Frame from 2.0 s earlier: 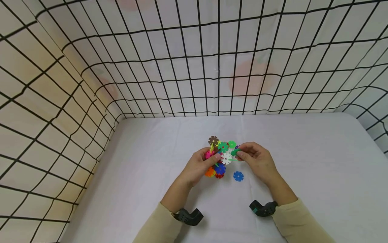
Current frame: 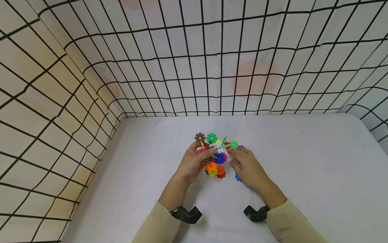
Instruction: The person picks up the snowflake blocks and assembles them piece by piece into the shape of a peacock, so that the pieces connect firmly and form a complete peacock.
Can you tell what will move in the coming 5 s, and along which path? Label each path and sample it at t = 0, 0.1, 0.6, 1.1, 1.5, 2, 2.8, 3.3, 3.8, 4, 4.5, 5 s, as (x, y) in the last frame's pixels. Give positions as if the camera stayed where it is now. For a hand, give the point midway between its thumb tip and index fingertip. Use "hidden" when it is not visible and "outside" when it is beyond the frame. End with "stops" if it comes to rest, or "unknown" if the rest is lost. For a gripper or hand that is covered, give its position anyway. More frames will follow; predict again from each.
teal green snowflake block: (224, 140) (223, 140) (223, 138) (226, 139) (226, 141) (226, 144) (224, 140) (216, 132) (216, 131) (220, 133) stops
white snowflake block: hidden (231, 154) (233, 151) (233, 150) (233, 152) (231, 155) (230, 151) (224, 140) (224, 139) (228, 141) stops
orange snowflake block: (219, 171) (219, 171) (219, 171) (219, 171) (219, 171) (219, 171) (219, 171) (221, 170) (235, 149) stops
left hand: (214, 145) (214, 145) (218, 146) (221, 148) (222, 149) (222, 154) (218, 148) (214, 143) (220, 147) stops
right hand: (231, 158) (232, 159) (237, 150) (237, 151) (236, 153) (234, 157) (232, 155) (223, 172) (237, 150) stops

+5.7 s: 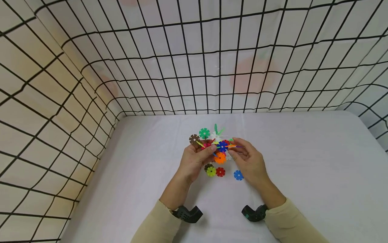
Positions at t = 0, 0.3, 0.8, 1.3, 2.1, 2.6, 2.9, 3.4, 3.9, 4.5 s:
teal green snowflake block: (216, 128) (215, 127) (220, 129) (225, 131) (225, 131) (218, 125) (214, 124) (207, 126) (215, 129) (215, 129)
orange snowflake block: (232, 146) (231, 145) (232, 149) (232, 154) (230, 156) (226, 146) (228, 142) (226, 139) (231, 142) (232, 142)
yellow snowflake block: (211, 171) (211, 171) (232, 146) (233, 147) (231, 148) (225, 141) (226, 136) (222, 135) (227, 138) (228, 138)
red snowflake block: (221, 171) (221, 171) (221, 171) (221, 171) (221, 171) (222, 169) (223, 169) (231, 147) stops
right hand: (231, 149) (214, 171) (236, 147) (238, 147) (235, 149) (223, 170) (225, 171) (234, 151) stops

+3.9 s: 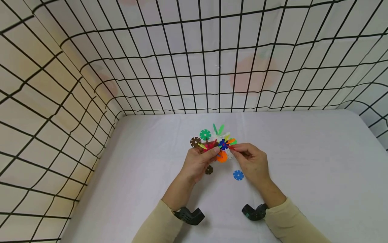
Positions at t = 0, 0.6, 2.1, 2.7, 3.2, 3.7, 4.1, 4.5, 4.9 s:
multicolored snowflake block assembly: (212, 144) (213, 144) (212, 143) (213, 145) (206, 141) (209, 143) (216, 154) (219, 160) (218, 157)
teal green snowflake block: (215, 128) (215, 129) (216, 128) (215, 130) (206, 125) (214, 128) (227, 142) (238, 162) (236, 161)
white snowflake block: (225, 134) (225, 134) (225, 134) (226, 137) (216, 131) (223, 136) (230, 154) (233, 174) (229, 172)
orange snowflake block: (232, 141) (232, 142) (230, 142) (232, 144) (225, 137) (227, 146) (231, 165) (223, 183) (220, 181)
yellow snowflake block: (227, 137) (228, 138) (227, 137) (227, 140) (221, 133) (225, 139) (231, 159) (229, 179) (226, 176)
red snowflake block: (232, 147) (232, 147) (230, 147) (231, 150) (225, 144) (226, 151) (226, 169) (216, 182) (212, 179)
blue snowflake block: (238, 175) (238, 175) (238, 175) (238, 175) (238, 175) (240, 172) (241, 150) (241, 146) (239, 147)
left hand: (222, 146) (222, 145) (222, 146) (222, 146) (215, 141) (214, 141) (219, 149) (225, 157) (223, 155)
right hand: (235, 151) (235, 150) (231, 149) (232, 150) (231, 156) (239, 173) (241, 152) (243, 146) (242, 147)

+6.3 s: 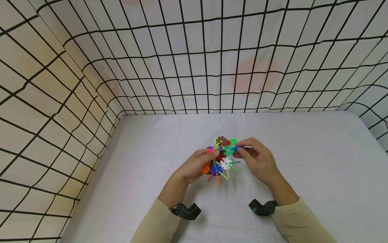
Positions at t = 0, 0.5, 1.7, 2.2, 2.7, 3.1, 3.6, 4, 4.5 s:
teal green snowflake block: (235, 163) (228, 159) (233, 165) (234, 166) (233, 164) (233, 164) (233, 165) (227, 158) (232, 163)
white snowflake block: (228, 173) (219, 169) (224, 174) (224, 175) (224, 174) (225, 174) (224, 175) (219, 169) (223, 173)
orange snowflake block: (218, 180) (209, 175) (213, 180) (213, 180) (214, 179) (214, 180) (213, 180) (208, 175) (212, 179)
yellow snowflake block: (224, 176) (214, 171) (219, 177) (220, 177) (220, 177) (220, 176) (220, 177) (215, 172) (218, 175)
red snowflake block: (210, 178) (201, 172) (205, 177) (205, 177) (206, 177) (206, 178) (205, 178) (201, 173) (204, 177)
blue snowflake block: (238, 147) (250, 143) (245, 145) (244, 145) (239, 150) (237, 151) (236, 151) (243, 145) (237, 149)
left hand: (223, 156) (216, 152) (218, 156) (220, 157) (219, 156) (221, 158) (220, 157) (215, 152) (218, 156)
right hand: (239, 149) (249, 142) (245, 144) (245, 144) (239, 151) (238, 154) (237, 153) (243, 148) (239, 152)

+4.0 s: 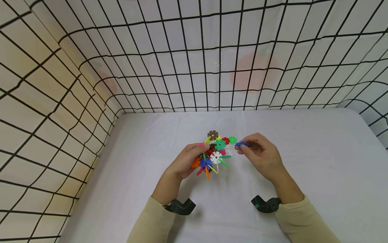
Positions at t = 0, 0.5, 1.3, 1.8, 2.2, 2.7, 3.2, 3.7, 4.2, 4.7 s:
multicolored snowflake block assembly: (210, 153) (213, 156) (212, 155) (209, 150) (213, 152) (215, 154) (215, 154) (217, 158) (213, 151) (216, 156)
teal green snowflake block: (226, 157) (231, 162) (228, 161) (226, 153) (231, 150) (232, 151) (231, 152) (234, 157) (230, 149) (233, 156)
white snowflake block: (218, 167) (222, 172) (220, 171) (220, 164) (227, 162) (230, 164) (230, 164) (232, 169) (227, 161) (227, 166)
orange snowflake block: (207, 173) (211, 177) (210, 177) (212, 171) (221, 172) (223, 173) (224, 175) (224, 180) (221, 171) (218, 174)
yellow snowflake block: (213, 170) (217, 174) (216, 174) (216, 167) (225, 166) (227, 168) (227, 169) (228, 174) (225, 166) (223, 171)
red snowflake block: (200, 171) (203, 175) (202, 174) (204, 171) (214, 173) (217, 176) (216, 176) (217, 180) (215, 172) (211, 174)
blue snowflake block: (242, 144) (236, 147) (232, 147) (225, 140) (226, 137) (229, 139) (230, 140) (231, 141) (226, 136) (232, 145)
left hand: (214, 150) (217, 154) (217, 153) (215, 147) (217, 150) (217, 150) (219, 150) (222, 154) (218, 148) (221, 151)
right hand: (242, 146) (238, 150) (233, 150) (229, 159) (231, 159) (239, 144) (237, 148) (237, 150) (244, 143) (241, 150)

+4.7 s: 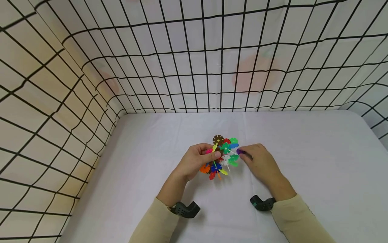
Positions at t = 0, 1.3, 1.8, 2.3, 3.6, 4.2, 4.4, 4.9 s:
multicolored snowflake block assembly: (218, 157) (216, 164) (215, 163) (215, 164) (209, 147) (211, 149) (213, 153) (218, 168)
teal green snowflake block: (234, 157) (230, 176) (229, 174) (230, 174) (224, 141) (227, 145) (230, 153) (232, 181)
white snowflake block: (228, 167) (218, 183) (218, 182) (218, 182) (224, 153) (226, 157) (225, 165) (220, 188)
orange snowflake block: (219, 175) (206, 185) (206, 184) (206, 185) (218, 165) (220, 166) (218, 174) (209, 189)
yellow snowflake block: (224, 172) (213, 184) (212, 183) (213, 184) (221, 159) (223, 161) (222, 169) (215, 188)
red snowflake block: (212, 175) (200, 180) (199, 179) (199, 180) (212, 168) (214, 169) (211, 174) (202, 184)
blue snowflake block: (233, 146) (236, 164) (235, 162) (236, 163) (220, 131) (223, 133) (226, 141) (239, 169)
white snowflake block: (233, 152) (234, 170) (232, 168) (233, 169) hidden (225, 139) (229, 147) (236, 174)
purple snowflake block: (241, 151) (234, 154) (234, 156) (233, 155) (213, 128) (217, 130) (223, 136) (238, 162)
pink snowflake block: (223, 154) (223, 154) (223, 154) (223, 154) hidden hidden (232, 151) (237, 149)
left hand: (222, 152) (221, 161) (221, 160) (220, 160) (209, 141) (212, 142) (216, 145) (224, 163)
right hand: (242, 152) (238, 153) (238, 155) (239, 154) (220, 159) (226, 158) (232, 152) (241, 146)

